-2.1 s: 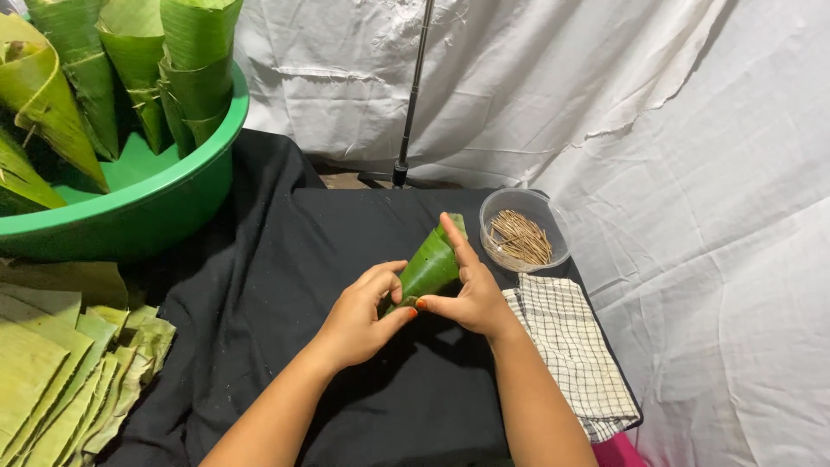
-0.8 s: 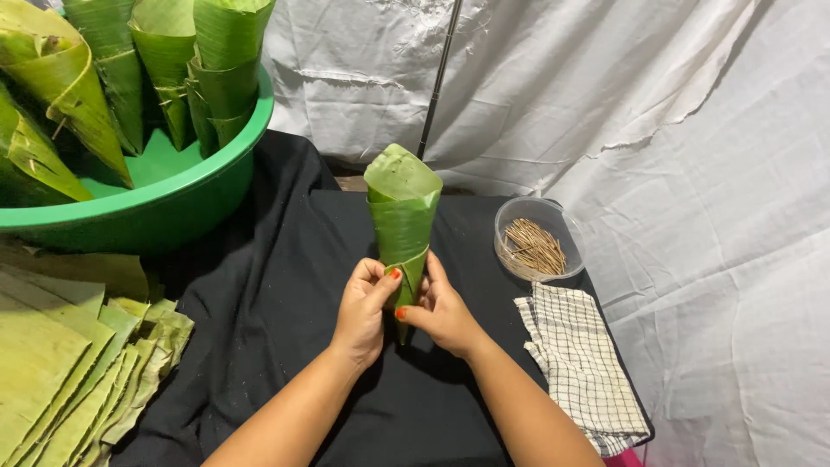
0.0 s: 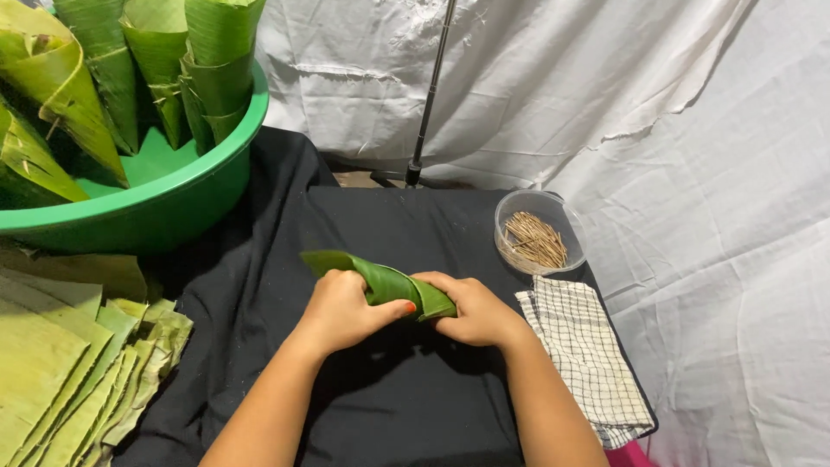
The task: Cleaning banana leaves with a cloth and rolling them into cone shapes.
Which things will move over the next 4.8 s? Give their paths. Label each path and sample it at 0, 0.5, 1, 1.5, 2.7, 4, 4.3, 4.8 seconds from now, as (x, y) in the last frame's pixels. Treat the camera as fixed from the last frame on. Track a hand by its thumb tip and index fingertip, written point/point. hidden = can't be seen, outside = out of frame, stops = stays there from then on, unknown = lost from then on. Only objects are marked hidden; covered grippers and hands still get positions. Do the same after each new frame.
green banana leaf cone: (386, 285) (379, 291) (398, 267) (408, 271) (469, 253) (471, 249) (477, 246) (479, 243)
left hand: (407, 311)/(377, 307) (389, 282)/(389, 280) (378, 266)/(379, 263) (387, 270)/(391, 272) (470, 246)/(462, 250) (471, 245)/(464, 248) stops
right hand: (446, 325)/(411, 285) (415, 307)/(407, 269) (420, 277)/(409, 266) (424, 289)/(423, 267) (650, 235)/(658, 228) (549, 232)/(552, 236) (528, 233)/(527, 239) (515, 234)/(517, 240)

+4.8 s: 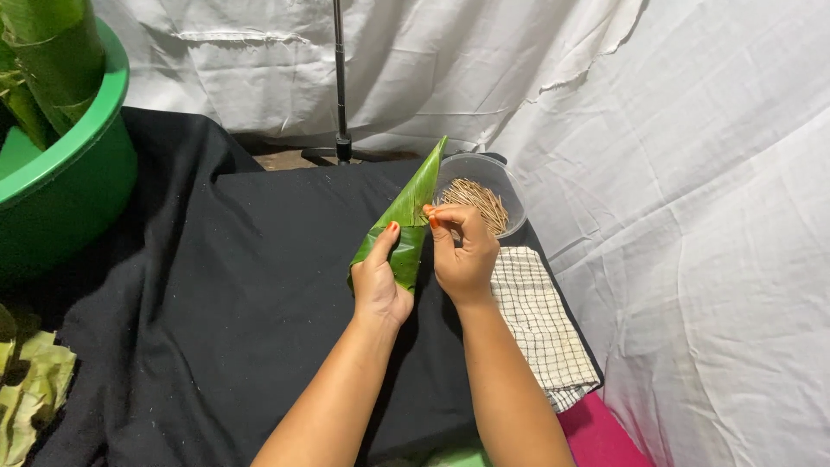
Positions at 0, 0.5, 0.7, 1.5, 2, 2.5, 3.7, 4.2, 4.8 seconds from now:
green banana leaf cone: (399, 224) (400, 230) (399, 228) (397, 218) (397, 218) (400, 218) (412, 223) (375, 176) (354, 178)
thin wooden toothpick: (424, 215) (417, 217) (419, 217) (423, 219) (422, 219) (426, 214) (444, 230) hidden hidden
left hand: (394, 225)/(393, 225) (391, 228)/(390, 230) (393, 225)/(391, 228) (401, 225)/(391, 219) (402, 226)/(391, 218) (400, 226)/(392, 219) (372, 211)/(373, 213) (418, 224)/(397, 214) (392, 221)/(380, 207)
right hand: (432, 212)/(435, 219) (423, 212)/(424, 219) (424, 215)/(425, 222) (435, 215)/(448, 213) (434, 217)/(446, 216) (439, 212)/(449, 207) (481, 202)/(483, 193) (464, 204)/(472, 199) (419, 227)/(418, 206)

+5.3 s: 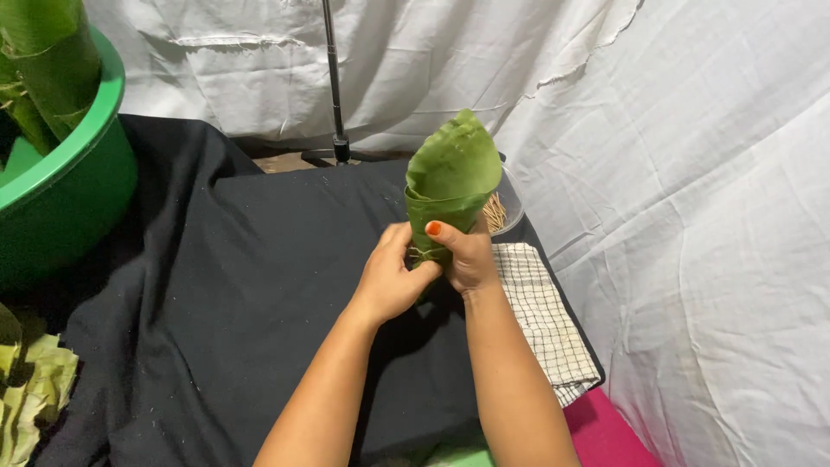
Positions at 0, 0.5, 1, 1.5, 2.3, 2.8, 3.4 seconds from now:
green banana leaf cone: (446, 210) (477, 200) (472, 221) (299, 207) outside outside outside
thin wooden toothpick: (418, 253) (428, 230) (416, 237) (256, 242) hidden hidden hidden
left hand: (437, 270)/(430, 227) (419, 238)/(432, 237) (402, 243)/(418, 252) (203, 230)/(259, 225) outside (5, 90)/outside outside
right hand: (424, 230)/(440, 188) (472, 201)/(478, 173) (521, 209)/(494, 172) (377, 151)/(325, 133) outside outside outside

